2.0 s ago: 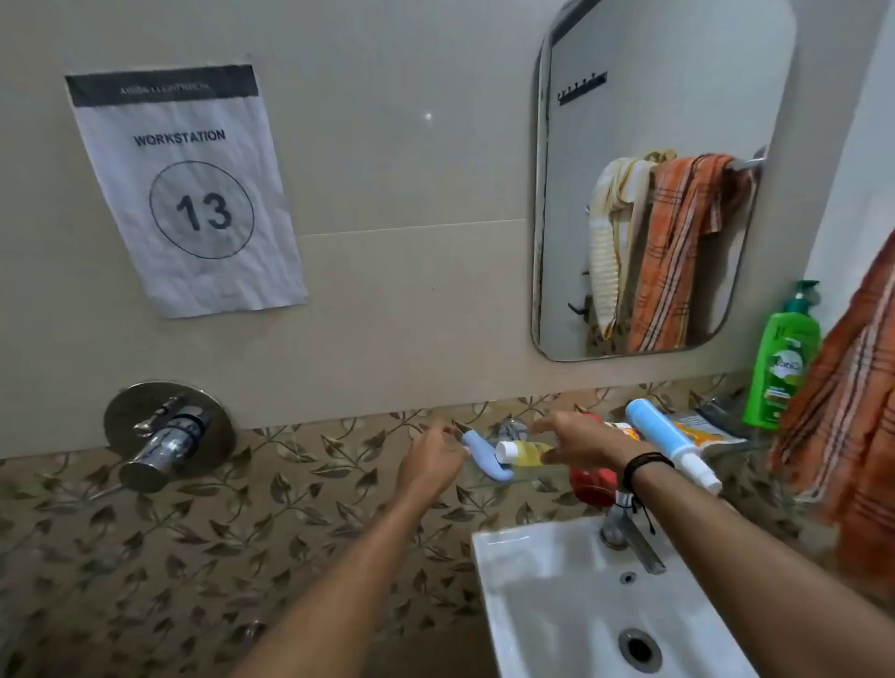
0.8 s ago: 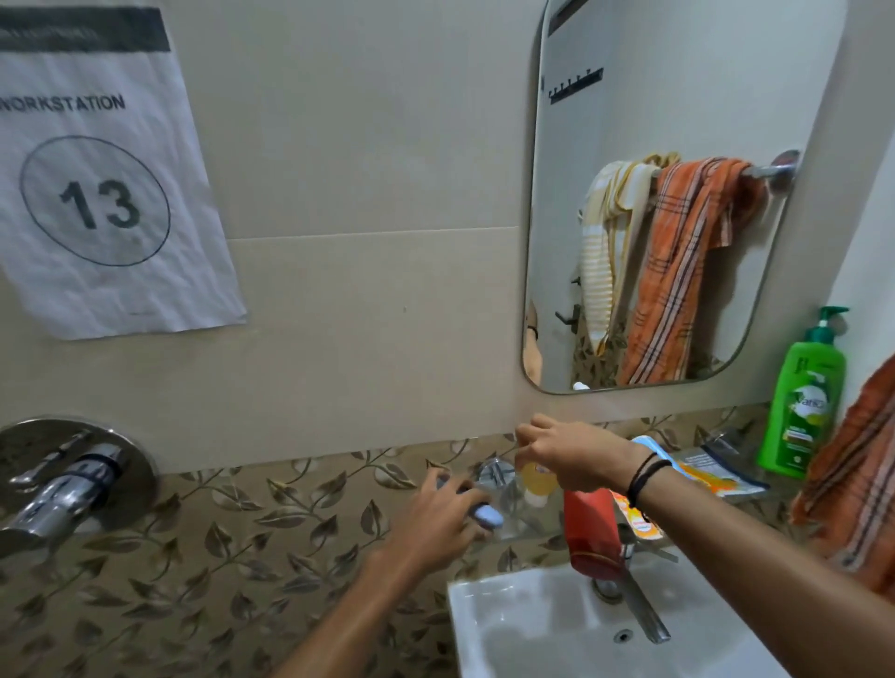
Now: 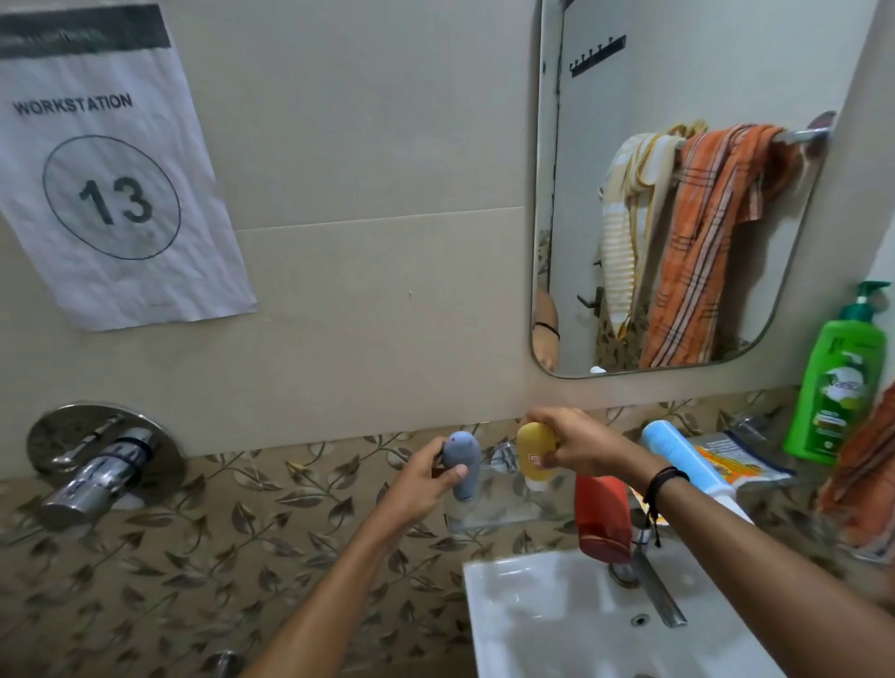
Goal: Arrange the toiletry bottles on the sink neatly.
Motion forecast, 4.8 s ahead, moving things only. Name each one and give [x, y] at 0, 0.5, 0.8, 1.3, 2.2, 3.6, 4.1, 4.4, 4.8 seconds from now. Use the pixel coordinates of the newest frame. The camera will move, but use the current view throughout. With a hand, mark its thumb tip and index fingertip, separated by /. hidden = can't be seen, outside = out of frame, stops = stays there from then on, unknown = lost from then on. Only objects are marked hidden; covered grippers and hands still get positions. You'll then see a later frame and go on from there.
red shampoo bottle: [603, 516] [603, 516] [603, 516] [599, 497] [622, 434] [616, 427] stops
light blue pump bottle: [688, 463] [688, 463] [688, 463] [688, 463] [688, 463] [690, 465] [729, 448] [731, 449] [708, 433]
left hand: [462, 472]/[466, 451] [462, 471]/[469, 449] [466, 472]/[469, 448] [514, 474]/[530, 454] [616, 517]/[623, 465] [628, 540]/[644, 505] [695, 509]/[689, 456] [705, 503]/[702, 446] [708, 497]/[700, 444]
right hand: [533, 465]/[523, 438] [534, 468]/[529, 448] [543, 478]/[526, 435] [605, 607]/[577, 515] [631, 393]/[617, 367] [690, 524]/[693, 464] [762, 465]/[759, 430] [724, 416]/[729, 381] [705, 399]/[713, 370]

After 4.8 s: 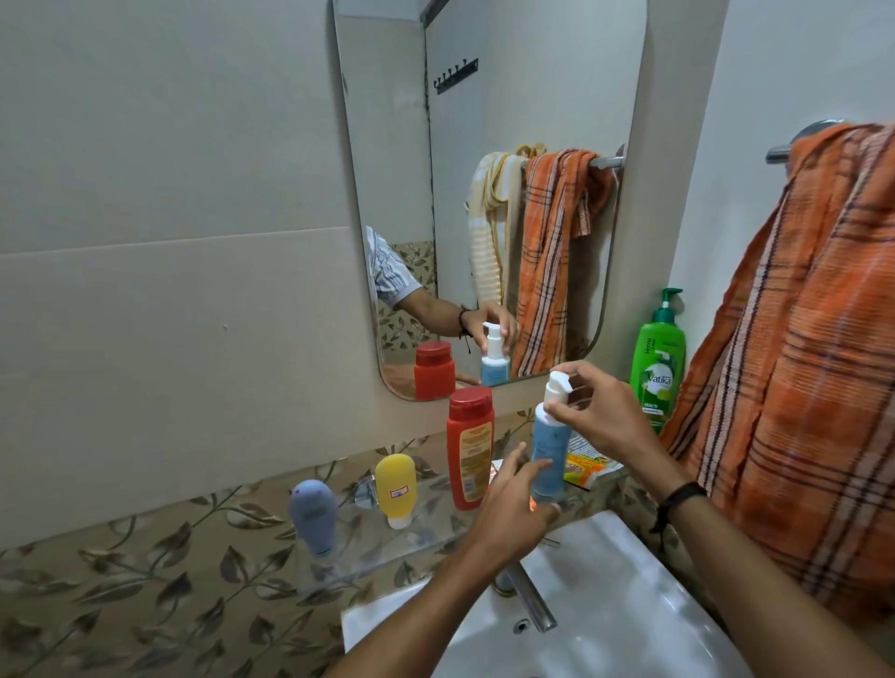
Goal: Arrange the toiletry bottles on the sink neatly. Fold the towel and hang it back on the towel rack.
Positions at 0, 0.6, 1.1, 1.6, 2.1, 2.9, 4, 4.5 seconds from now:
green pump bottle: [657, 365] [657, 365] [657, 365] [655, 374] [647, 377] [638, 391] stops
orange plaid towel: [800, 356] [800, 356] [800, 356] [800, 356] [800, 356] [800, 356] [872, 375] outside
left hand: [555, 504]/[549, 452] [572, 499]/[556, 447] [570, 497]/[566, 453] [571, 493]/[567, 452] [573, 491]/[568, 449] [563, 492]/[567, 455] [662, 520]/[664, 490] unknown
right hand: [548, 409]/[551, 380] [552, 405]/[553, 366] [595, 398]/[609, 367] [619, 406]/[691, 372] [615, 416]/[676, 377] [597, 440]/[622, 411] [855, 448]/[854, 456] unknown

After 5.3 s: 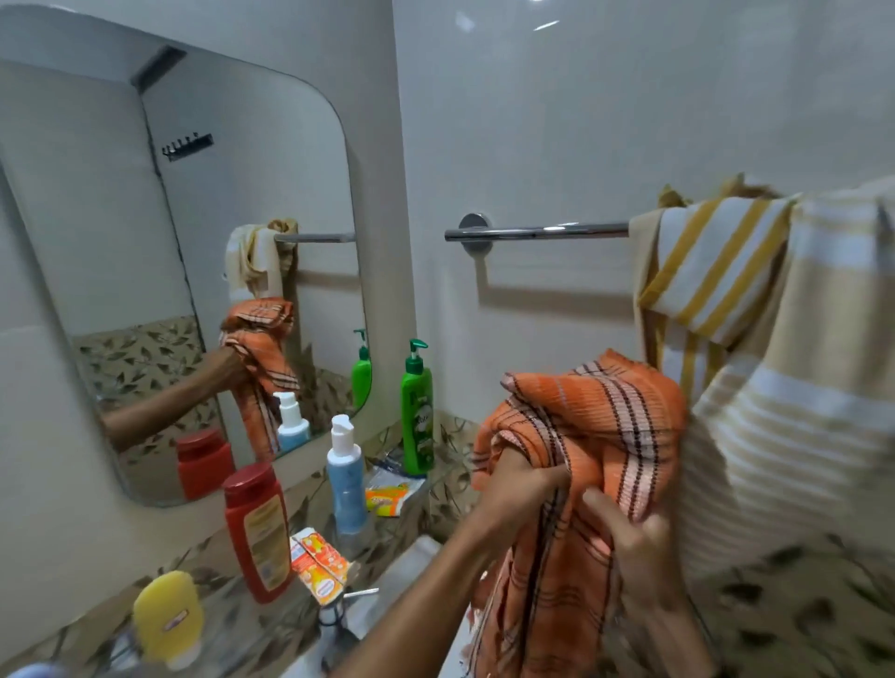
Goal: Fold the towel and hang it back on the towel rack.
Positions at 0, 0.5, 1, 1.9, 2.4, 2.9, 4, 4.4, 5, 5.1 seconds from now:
orange plaid towel: [573, 496] [670, 625] outside outside outside outside outside outside outside outside
left hand: [575, 475]/[586, 452] [687, 572]/[704, 545] outside outside outside outside outside outside outside outside
right hand: [579, 488]/[590, 460] [765, 535]/[802, 508] outside outside outside outside outside outside outside outside

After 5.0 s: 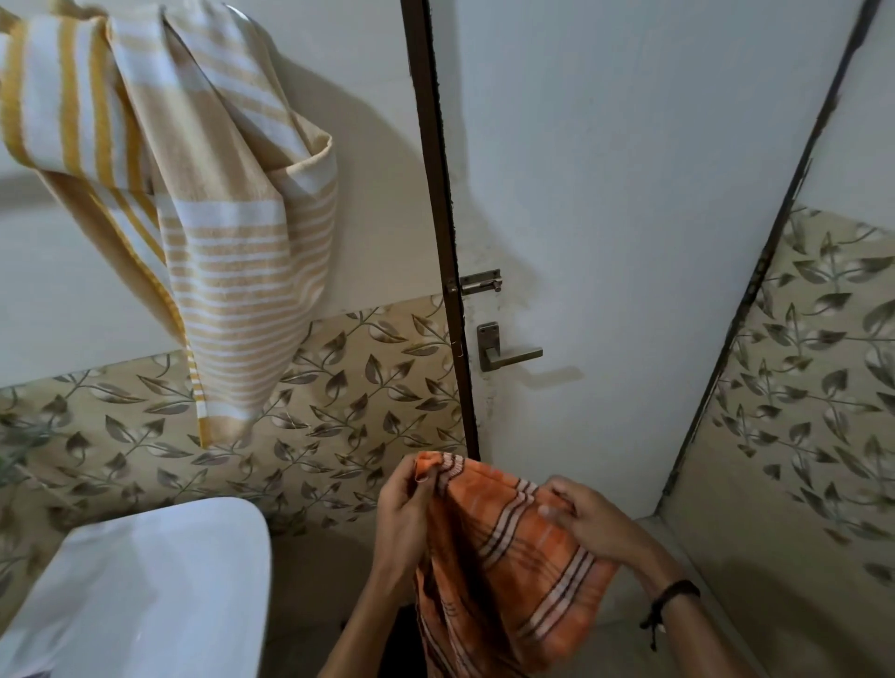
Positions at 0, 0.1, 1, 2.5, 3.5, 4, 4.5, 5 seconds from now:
orange plaid towel: [501, 559] [497, 552] [515, 510] [508, 521] [504, 486] [512, 455] [509, 466] [496, 508]
left hand: [430, 468]/[450, 467] [425, 465]/[444, 463] [391, 445]/[405, 436] [474, 426]/[508, 436] [486, 380]/[480, 363] [567, 470]/[508, 402] [497, 410]/[500, 398] [444, 405]/[458, 413]
right hand: [535, 509]/[541, 513] [540, 486]/[543, 486] [589, 408]/[586, 404] [479, 431]/[481, 429] [545, 398]/[548, 385] [502, 360]/[507, 358] [555, 405]/[558, 391] [516, 442]/[520, 425]

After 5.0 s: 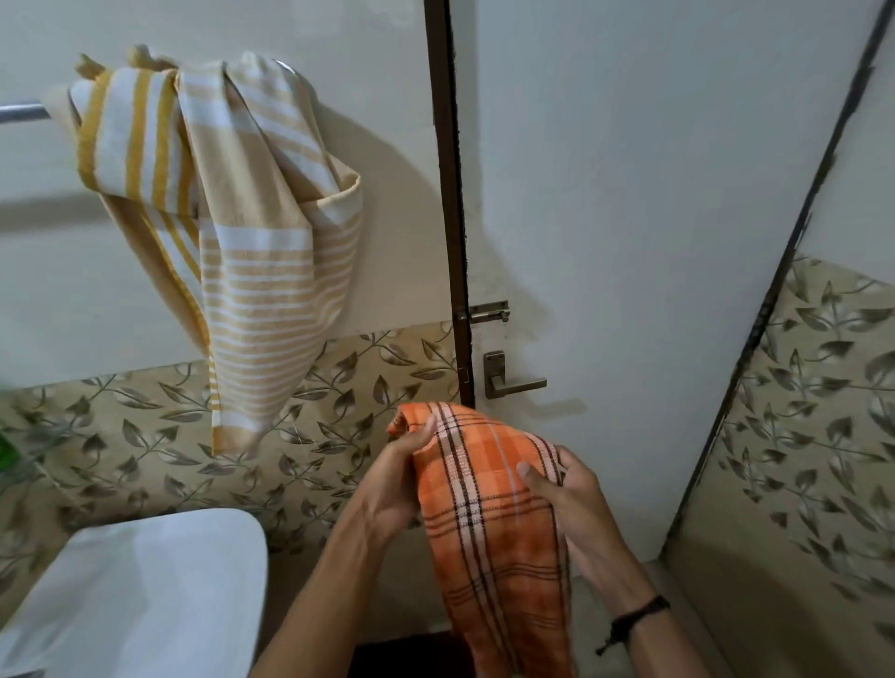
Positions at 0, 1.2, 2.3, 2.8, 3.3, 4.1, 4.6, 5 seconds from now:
orange plaid towel: [492, 531] [499, 544] [488, 494] [473, 457] [445, 464] [457, 435] [463, 416] [445, 409]
left hand: [447, 426]/[461, 436] [450, 465]/[427, 408] [441, 405]/[438, 381] [428, 358]/[426, 338] [414, 344]/[407, 331] [502, 424]/[436, 348] [429, 354]/[433, 334] [396, 344]/[399, 318]
right hand: [515, 467]/[520, 451] [539, 457]/[557, 428] [536, 421]/[549, 384] [541, 374]/[544, 350] [493, 382]/[495, 378] [447, 327]/[470, 349] [452, 338]/[435, 334] [484, 335]/[470, 319]

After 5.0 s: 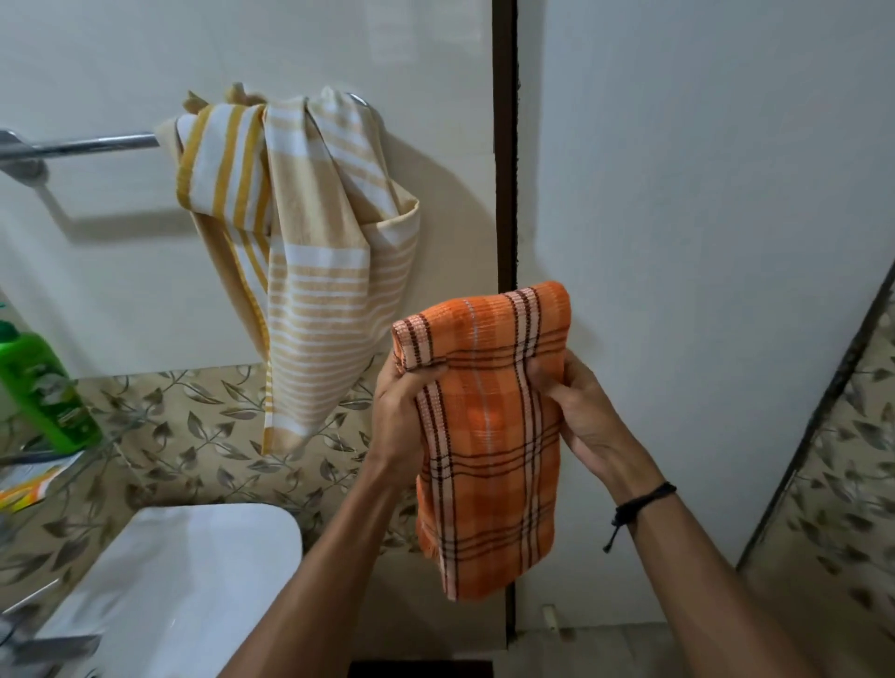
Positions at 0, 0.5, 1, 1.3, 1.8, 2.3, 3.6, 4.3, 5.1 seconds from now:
orange plaid towel: [485, 436] [441, 403] [385, 396] [351, 380] [274, 350] [146, 291] [92, 219] [98, 238] [95, 232]
left hand: [441, 367]/[446, 341] [370, 333]/[385, 308] [265, 287]/[277, 279] [241, 249]/[230, 269] [66, 204]/[90, 227] outside [27, 120]/[31, 89] [22, 120]/[62, 126] [6, 105]/[41, 120]
right hand: [530, 365]/[516, 346] [486, 348]/[499, 306] [415, 316]/[409, 293] [394, 272]/[387, 235] [294, 204]/[298, 177] [180, 164]/[179, 142] [126, 77]/[93, 19] [36, 100]/[127, 153] [162, 157]/[173, 95]

